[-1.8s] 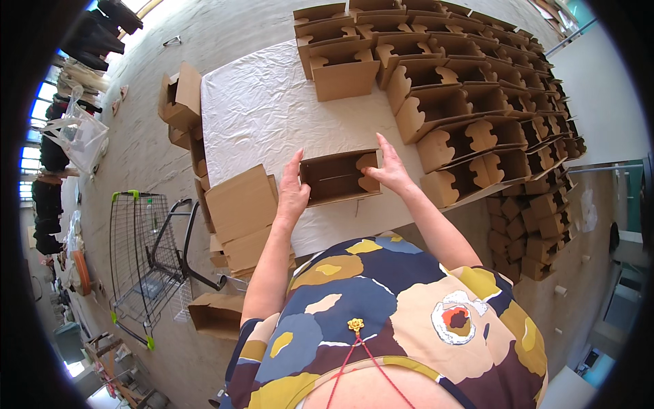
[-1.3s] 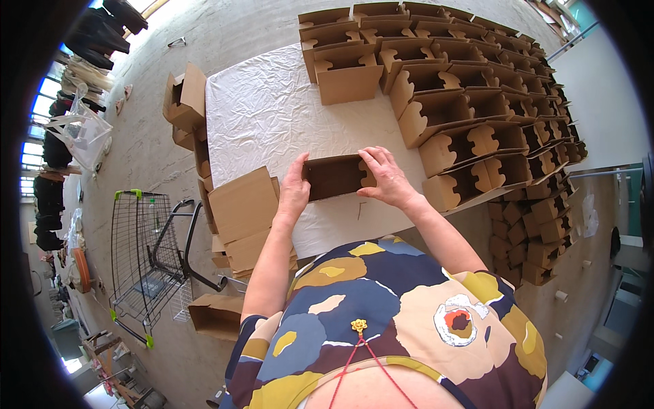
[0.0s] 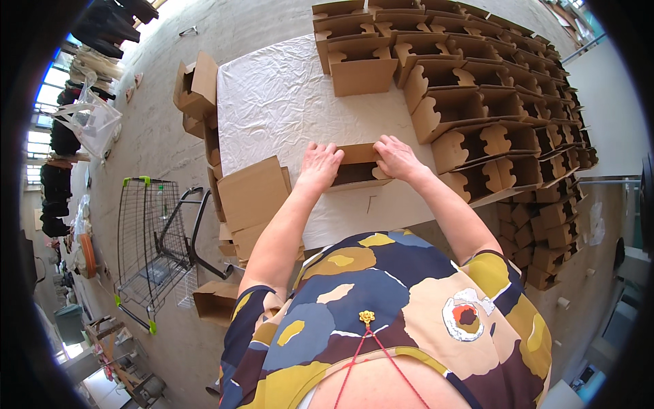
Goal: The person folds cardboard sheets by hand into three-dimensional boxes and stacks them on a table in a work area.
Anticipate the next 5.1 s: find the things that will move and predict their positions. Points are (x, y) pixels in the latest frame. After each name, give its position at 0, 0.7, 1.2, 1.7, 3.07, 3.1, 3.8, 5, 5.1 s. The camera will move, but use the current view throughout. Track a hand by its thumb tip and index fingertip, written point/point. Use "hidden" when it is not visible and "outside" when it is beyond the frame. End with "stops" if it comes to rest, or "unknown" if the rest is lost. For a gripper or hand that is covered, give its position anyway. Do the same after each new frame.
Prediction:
brown cardboard box: (357, 167) (353, 165) (354, 165) (357, 165) (377, 111) (377, 109) (388, 96) (383, 94) (383, 94)
left hand: (334, 174)/(336, 158) (329, 195)/(334, 171) (328, 180)/(331, 164) (326, 174)/(327, 153) (335, 123)/(324, 102) (331, 129)/(320, 109) (246, 231)/(236, 227) (256, 224)/(240, 221) (259, 225)/(243, 220)
right hand: (381, 161)/(379, 152) (377, 174)/(380, 175) (374, 166)/(380, 153) (374, 167)/(392, 138) (405, 110)/(404, 119) (405, 108)/(404, 117) (415, 96)/(416, 98) (340, 217)/(337, 209) (334, 218)/(334, 205)

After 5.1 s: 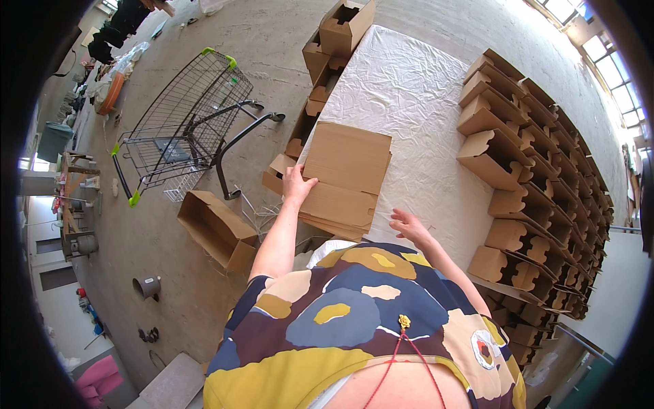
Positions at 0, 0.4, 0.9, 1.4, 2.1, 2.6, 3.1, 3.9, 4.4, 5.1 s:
brown cardboard box: (343, 174) (347, 175) (353, 166) (351, 163) (356, 154) (388, 165) (436, 193) (443, 192) (442, 189) (435, 179)
left hand: (316, 180)/(303, 165) (322, 180)/(309, 163) (303, 158)/(296, 139) (301, 142)/(295, 133) (302, 118)/(295, 118) (355, 122)/(353, 111) (404, 161)/(407, 154) (402, 186)/(420, 151) (396, 169)/(404, 135) (413, 201)/(417, 200)
right hand: (391, 222)/(393, 211) (375, 209)/(376, 197) (364, 201)/(374, 186) (346, 193)/(349, 186) (347, 184)/(350, 180) (349, 185)/(353, 180) (401, 163)/(406, 154) (424, 189)/(426, 178) (451, 213)/(452, 210) (442, 205)/(445, 199)

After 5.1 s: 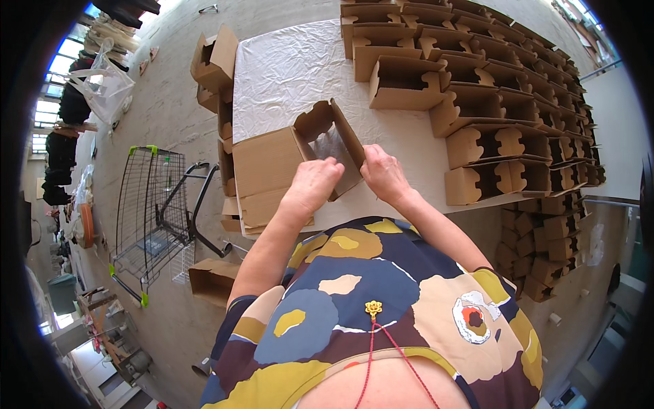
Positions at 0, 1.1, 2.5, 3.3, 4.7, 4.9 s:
brown cardboard box: (329, 146) (332, 143) (353, 157) (350, 154) stops
left hand: (332, 176)/(335, 173) (345, 174)/(349, 160) (346, 192)/(338, 185) (344, 163)/(337, 162) (360, 187)/(359, 154) (356, 182)/(358, 156)
right hand: (365, 162)/(366, 153) (366, 160)/(366, 156) (392, 136)/(390, 134) (389, 134)/(387, 131) (384, 141)/(380, 123) (376, 142)/(374, 129)

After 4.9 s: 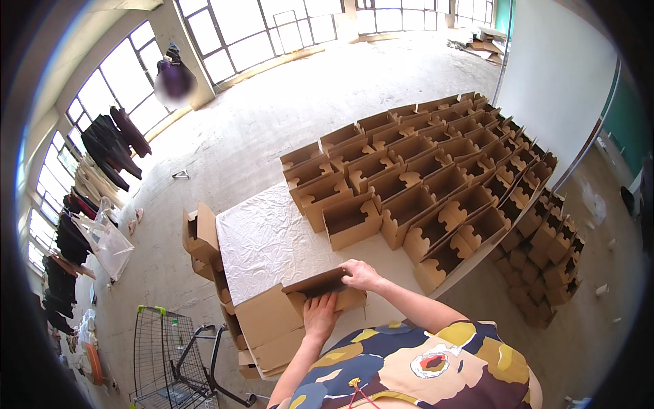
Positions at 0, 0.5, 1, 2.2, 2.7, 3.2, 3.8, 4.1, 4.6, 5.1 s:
brown cardboard box: (325, 291) (325, 292) (325, 278) (322, 283) (324, 281) (322, 282) (324, 281) (327, 280) (331, 275) (322, 282)
left hand: (341, 312)/(335, 292) (331, 312)/(333, 293) (332, 302)/(337, 290) (353, 304)/(348, 295) (347, 295)/(344, 287) (344, 293)/(341, 285) (346, 294)/(341, 287) (347, 301)/(343, 293) (338, 306)/(339, 301) (307, 309)/(311, 295)
right hand: (345, 276)/(340, 266) (345, 275)/(347, 274) (346, 282)/(345, 272) (345, 273)/(344, 269) (345, 273)/(343, 269) (344, 272)/(340, 268) (348, 271)/(344, 267) (352, 277)/(345, 267) (343, 279)/(347, 269) (352, 269)/(353, 258)

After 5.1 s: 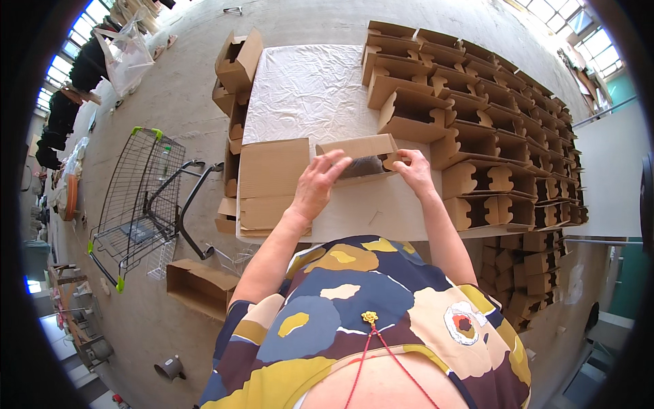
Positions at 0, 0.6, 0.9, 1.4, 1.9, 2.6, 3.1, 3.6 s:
brown cardboard box: (359, 158) (358, 159) (359, 159) (360, 159) (360, 157) (360, 158) (357, 158) (361, 172)
left hand: (331, 179)/(345, 166) (348, 180)/(344, 166) (337, 166)/(338, 156) (343, 170)/(335, 169) (349, 174)/(337, 173) (341, 160)/(333, 166) (339, 159)/(316, 136) (343, 156)/(332, 141)
right hand: (394, 162)/(399, 152) (392, 162)/(395, 155) (394, 165)/(395, 156) (401, 160)/(397, 160) (400, 161)/(398, 165) (392, 162)/(402, 163) (384, 149)/(391, 134) (386, 160)/(393, 150)

